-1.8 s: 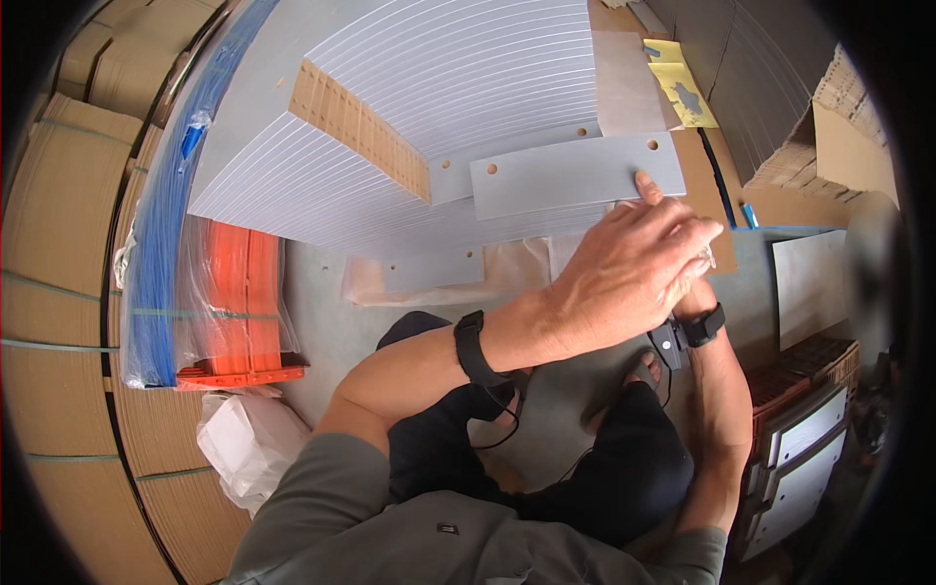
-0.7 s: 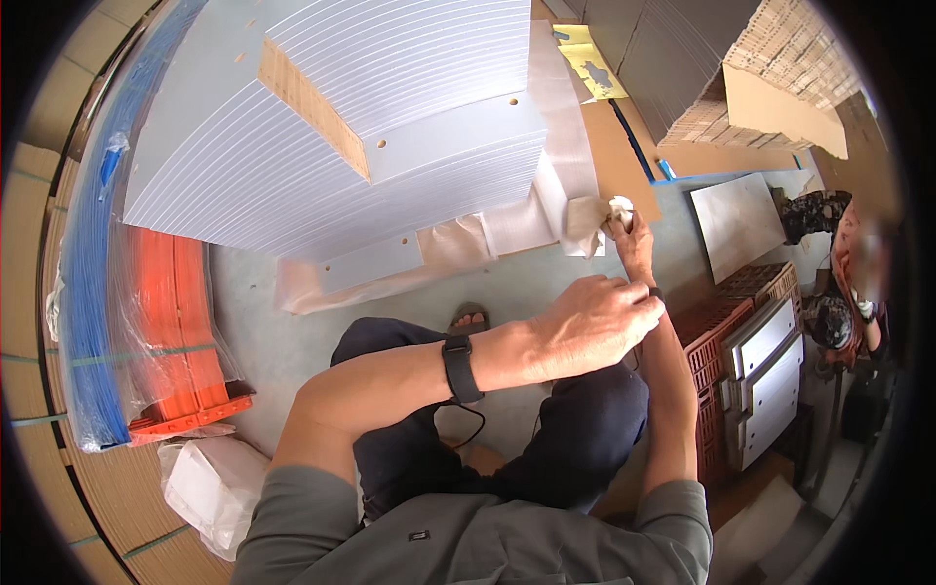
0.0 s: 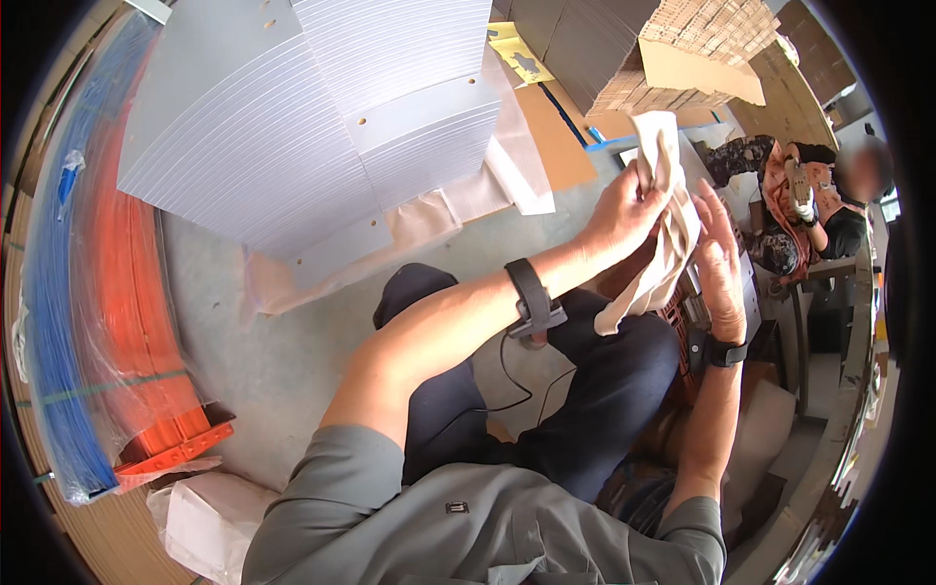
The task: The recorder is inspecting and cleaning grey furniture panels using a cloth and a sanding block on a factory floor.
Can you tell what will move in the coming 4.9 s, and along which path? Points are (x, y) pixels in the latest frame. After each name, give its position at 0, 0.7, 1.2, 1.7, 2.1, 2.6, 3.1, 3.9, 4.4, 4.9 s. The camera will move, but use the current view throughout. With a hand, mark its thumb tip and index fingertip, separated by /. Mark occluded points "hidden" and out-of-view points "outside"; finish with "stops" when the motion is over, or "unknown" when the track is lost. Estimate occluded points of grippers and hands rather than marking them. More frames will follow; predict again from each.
cream cloth: (661, 212) (651, 250) (686, 357) (694, 378) (723, 346) (718, 318) (730, 287) (618, 293) (631, 314) (657, 310)
grey panel with two holes: (718, 257) (718, 257) (718, 257) (703, 249) (723, 263) (685, 357) (661, 349) (637, 205) (638, 193) (650, 213)
left hand: (668, 188)/(666, 181) (645, 233)/(643, 225) (683, 251)/(665, 232) (675, 242)/(662, 234) (692, 251)/(686, 250) (637, 350)/(640, 328) (640, 284)/(654, 320) (605, 169)/(635, 193) (592, 142)/(639, 165) (592, 153)/(639, 174)
right hand: (708, 242)/(700, 190) (675, 273)/(680, 249) (692, 354)/(699, 344) (691, 381)/(703, 373) (715, 360)/(731, 350) (735, 304)/(740, 295) (739, 276)/(747, 270) (593, 340)/(601, 309) (632, 333)/(638, 312) (653, 334)/(664, 309)

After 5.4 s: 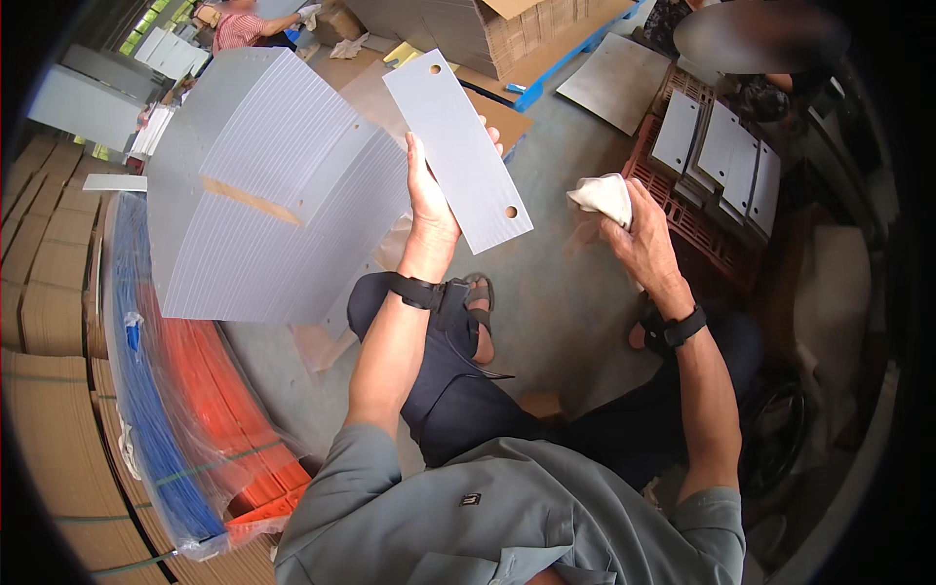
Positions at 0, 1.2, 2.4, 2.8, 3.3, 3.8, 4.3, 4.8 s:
cream cloth: (601, 202) (558, 225) (577, 139) (516, 256) (604, 243) (547, 201) (519, 216) (530, 214)
grey panel with two holes: (458, 151) (539, 190) (568, 242) (479, 153) (484, 165) (552, 179) (520, 191) (420, 209)
left hand: (405, 134)/(467, 117) (514, 156)/(566, 166) (548, 181)/(590, 197) (445, 134)/(494, 118) (444, 143)/(503, 118) (510, 149)/(570, 154) (495, 176)/(540, 167) (380, 173)/(437, 161)
right hand: (607, 222)/(609, 196) (559, 242)/(553, 199) (565, 178)/(561, 144) (513, 314)/(498, 284) (609, 252)/(607, 225) (551, 215)/(548, 194) (528, 249)/(524, 235) (532, 206)/(528, 191)

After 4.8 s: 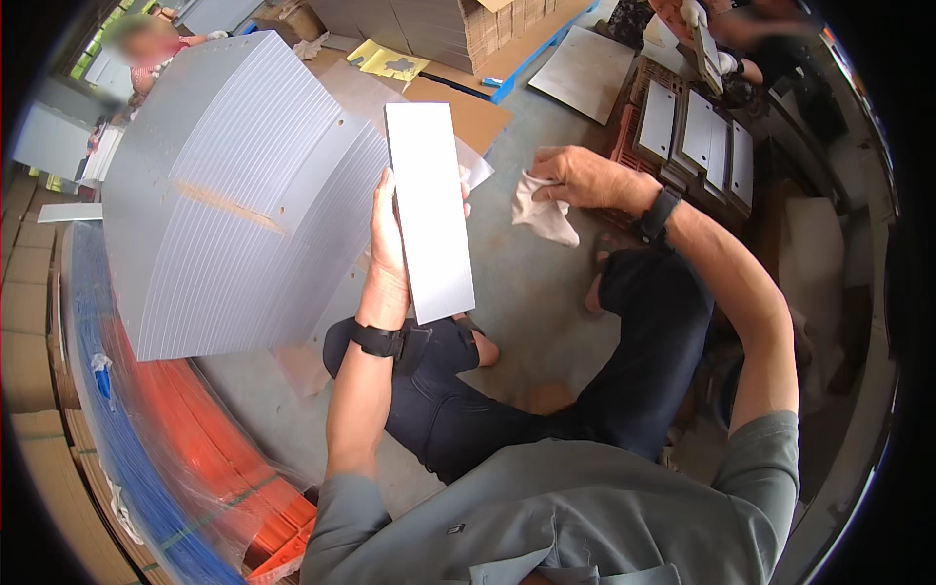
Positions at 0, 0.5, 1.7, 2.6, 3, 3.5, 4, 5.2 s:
cream cloth: (541, 209) (468, 143) stops
grey panel with two holes: (430, 211) (445, 174) (466, 182) (486, 191) stops
blue sanding block: (491, 82) (491, 82) (504, 78) (513, 91) (516, 87) (511, 93) stops
left hand: (383, 172)/(445, 157) (412, 139)/(459, 142) (439, 141)/(480, 157) (460, 147)/(502, 172) stops
right hand: (540, 201)/(534, 186) (463, 125)/(469, 114) (508, 89)/(501, 72) (513, 93)/(506, 92) (508, 102)/(508, 85) (507, 106)/(508, 93) (501, 116)/(499, 102) (504, 111)/(500, 100)

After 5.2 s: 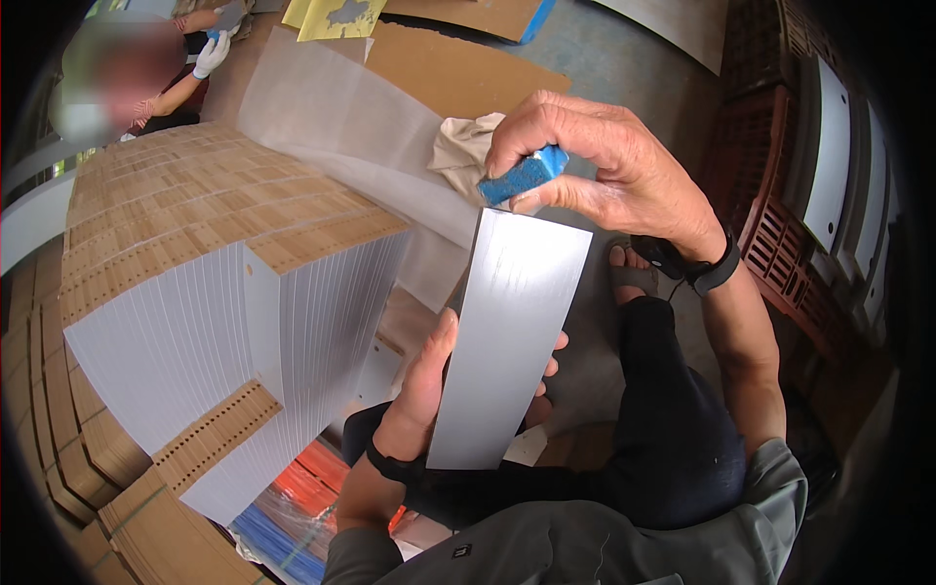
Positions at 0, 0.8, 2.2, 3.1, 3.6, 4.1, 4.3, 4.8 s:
cream cloth: (465, 154) (465, 154) (465, 154) (465, 154) (465, 154) (486, 149) (508, 153) (402, 391)
grey panel with two holes: (505, 336) (500, 330) (440, 250) (333, 333) (262, 337) stops
blue sanding block: (522, 175) (561, 145) (497, 2) stops
left hand: (437, 310)/(538, 308) (434, 299)/(528, 293) (466, 299)/(383, 240) (318, 301)/(306, 293) (299, 331)/(313, 317) (326, 337)/(336, 316) (336, 330)/(345, 309) (434, 328)/(397, 283)
right hand: (519, 219)/(505, 175) (552, 182)/(539, 137) (540, 29)/(549, 4) (468, 328)/(460, 298) (285, 204)/(289, 170) (508, 166)/(498, 105) (532, 142)/(534, 118) (443, 393)/(429, 358)

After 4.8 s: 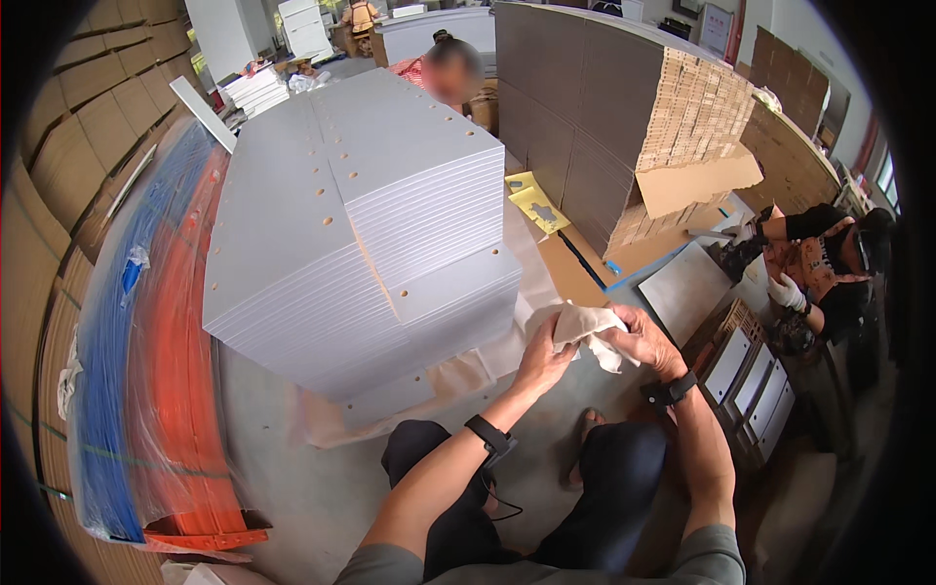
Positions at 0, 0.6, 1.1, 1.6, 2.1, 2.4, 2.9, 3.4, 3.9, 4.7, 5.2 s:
cream cloth: (585, 331) (617, 356) (643, 376) (642, 492) (680, 473) (729, 419) (755, 390) (772, 376) (734, 366) (679, 398) (652, 402)
grey panel with two holes: (727, 366) (727, 366) (727, 366) (727, 366) (721, 363) (729, 368) (705, 445) (692, 391) (708, 384) (685, 339) (661, 352)
left hand: (573, 338)/(563, 316) (596, 327)/(602, 309) (638, 374)/(642, 368) (690, 375)/(676, 367) (696, 367)/(687, 366) (694, 375)/(690, 370) (634, 450)/(640, 435) (611, 415)/(617, 395) (637, 411)/(641, 387) (624, 382)/(621, 355) (649, 371)/(625, 337)
right hand: (604, 335)/(596, 328) (637, 383)/(636, 349) (655, 374)/(651, 364) (646, 492)/(646, 477) (682, 482)/(687, 468) (717, 437)/(732, 423) (760, 391)/(762, 391) (781, 372)/(770, 365) (729, 365)/(717, 350) (667, 400)/(661, 377) (635, 424)/(648, 400)

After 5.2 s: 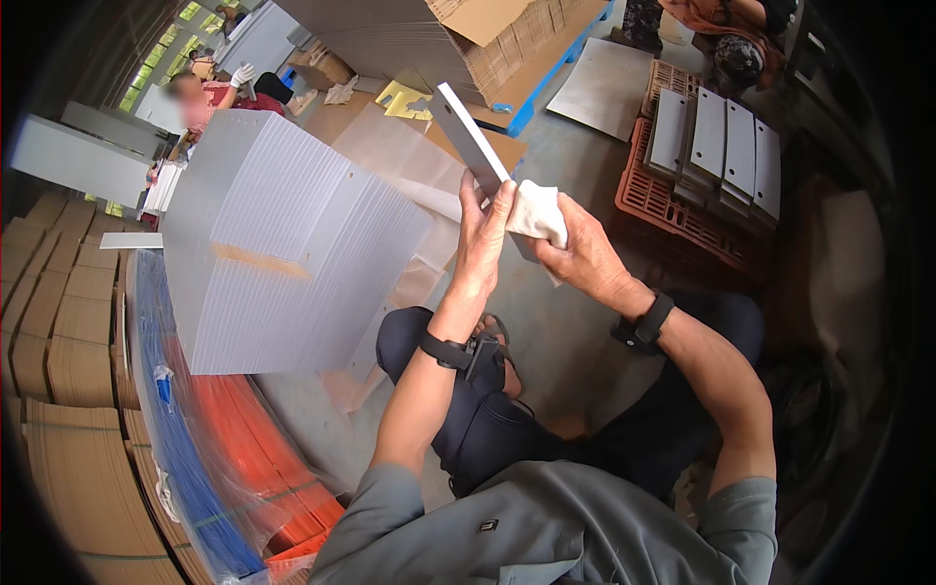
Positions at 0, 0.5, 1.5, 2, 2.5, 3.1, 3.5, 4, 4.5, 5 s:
cream cloth: (537, 214) (507, 218) (497, 368) (518, 337) (575, 163) (511, 162) (478, 155) stops
blue sanding block: (500, 107) (500, 107) (500, 107) (500, 107) (500, 107) (500, 107) (500, 107) (496, 124) (494, 134) (493, 138)
grey panel with two holes: (483, 164) (534, 218) (473, 208) (439, 216) (472, 282) (411, 201) (432, 166) (441, 165) (441, 177) (446, 175)
left hand: (505, 186)/(485, 169) (487, 215)/(537, 208) (440, 200)/(500, 182) (416, 214)/(476, 196) (474, 268)/(518, 255) (455, 237)/(398, 206) (464, 209)/(421, 188) (456, 201)/(434, 194) (450, 211)/(434, 207) (453, 210)/(437, 204)
right hand: (537, 245)/(542, 213) (517, 237)/(521, 190) (522, 362)/(503, 350) (546, 344)/(527, 322) (585, 170)/(595, 153) (520, 166)/(520, 150) (505, 129)/(512, 115) (499, 129)/(499, 122) (496, 142)/(492, 141) (495, 142)/(491, 143)

